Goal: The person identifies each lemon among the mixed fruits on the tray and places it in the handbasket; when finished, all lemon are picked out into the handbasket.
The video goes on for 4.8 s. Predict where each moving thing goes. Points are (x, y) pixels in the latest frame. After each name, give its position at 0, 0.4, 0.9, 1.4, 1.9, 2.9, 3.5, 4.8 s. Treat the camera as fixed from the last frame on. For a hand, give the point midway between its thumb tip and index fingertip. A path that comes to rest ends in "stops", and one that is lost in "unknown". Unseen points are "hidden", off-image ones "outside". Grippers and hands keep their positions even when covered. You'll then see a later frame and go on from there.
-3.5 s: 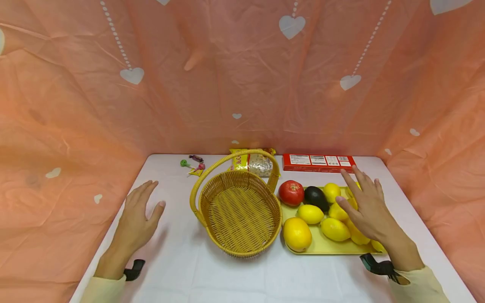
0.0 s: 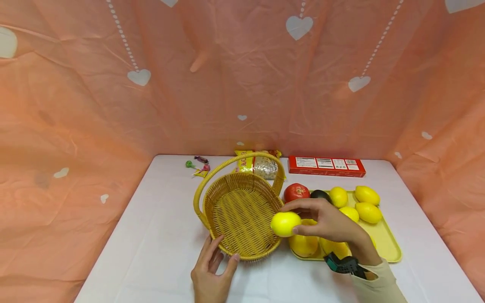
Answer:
yellow lemon: (286, 224) (222, 204) stops
yellow lemon: (368, 213) (368, 213) (368, 213) (368, 213) (366, 215) (290, 217) (250, 242) (241, 202)
right hand: (285, 221) (260, 232) (312, 204) (375, 205) (363, 212) (288, 214) (249, 240) (362, 192)

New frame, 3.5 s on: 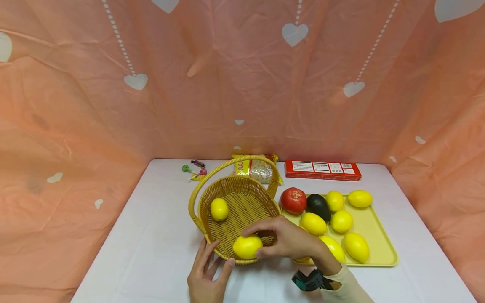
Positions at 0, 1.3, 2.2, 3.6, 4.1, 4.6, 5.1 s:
yellow lemon: (248, 247) (238, 206) stops
yellow lemon: (360, 199) (359, 198) (348, 193) (238, 239) stops
right hand: (246, 244) (358, 195) (349, 192) (252, 234) (340, 233) (359, 246) (356, 233)

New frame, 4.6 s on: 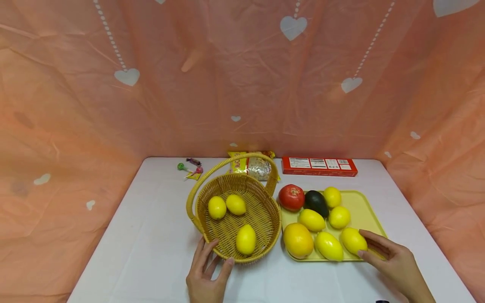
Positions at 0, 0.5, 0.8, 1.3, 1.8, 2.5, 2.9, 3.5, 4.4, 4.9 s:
yellow lemon: (353, 242) (356, 233) (329, 223) (279, 230) (254, 244) (241, 248) stops
yellow lemon: (339, 217) (339, 217) (339, 217) (339, 217) (339, 217) (339, 217) (339, 217) (344, 226) (342, 241) (344, 242)
right hand: (357, 242) (354, 229) (327, 221) (276, 228) (247, 243) (275, 216) (312, 206) (344, 220) (344, 230) (341, 236)

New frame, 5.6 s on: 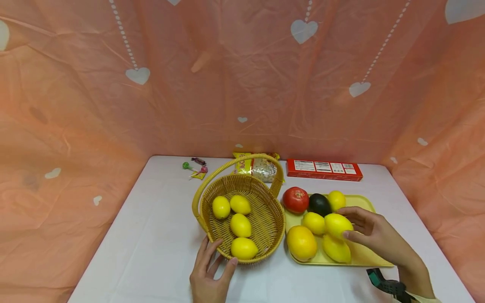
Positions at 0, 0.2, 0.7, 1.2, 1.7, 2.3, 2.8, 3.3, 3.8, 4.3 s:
yellow lemon: (339, 226) (317, 224) (272, 234) (246, 247) (233, 242) stops
yellow lemon: (336, 249) (336, 249) (336, 249) (336, 249) (336, 249) (336, 249) (338, 243) (342, 244) (337, 235) (298, 230)
right hand: (335, 223) (314, 222) (265, 233) (239, 245) (272, 224) (326, 224) (335, 237) (338, 238) (335, 230) (297, 226)

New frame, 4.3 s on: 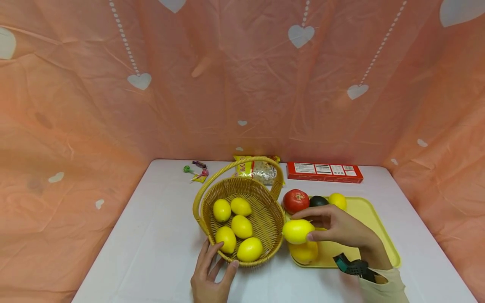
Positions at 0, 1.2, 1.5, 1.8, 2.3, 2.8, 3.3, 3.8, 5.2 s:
yellow lemon: (298, 231) (250, 249) (261, 241) stops
yellow lemon: (337, 202) (337, 202) (337, 202) (337, 202) (337, 202) (337, 202) (339, 201) (339, 194) (262, 215)
right hand: (297, 227) (245, 248) (263, 230) (298, 206) (348, 197) (339, 201) (338, 196) (341, 192) (278, 214)

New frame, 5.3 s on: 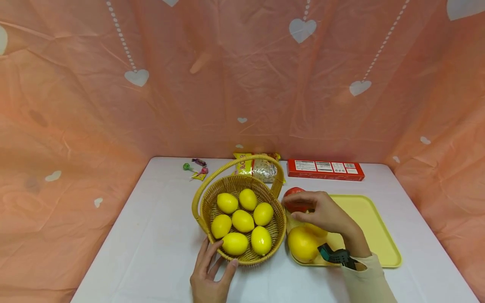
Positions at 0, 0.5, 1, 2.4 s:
yellow lemon: (317, 229) (317, 224) (327, 239) (299, 224)
right hand: (285, 210) (305, 216) (318, 231) (298, 221)

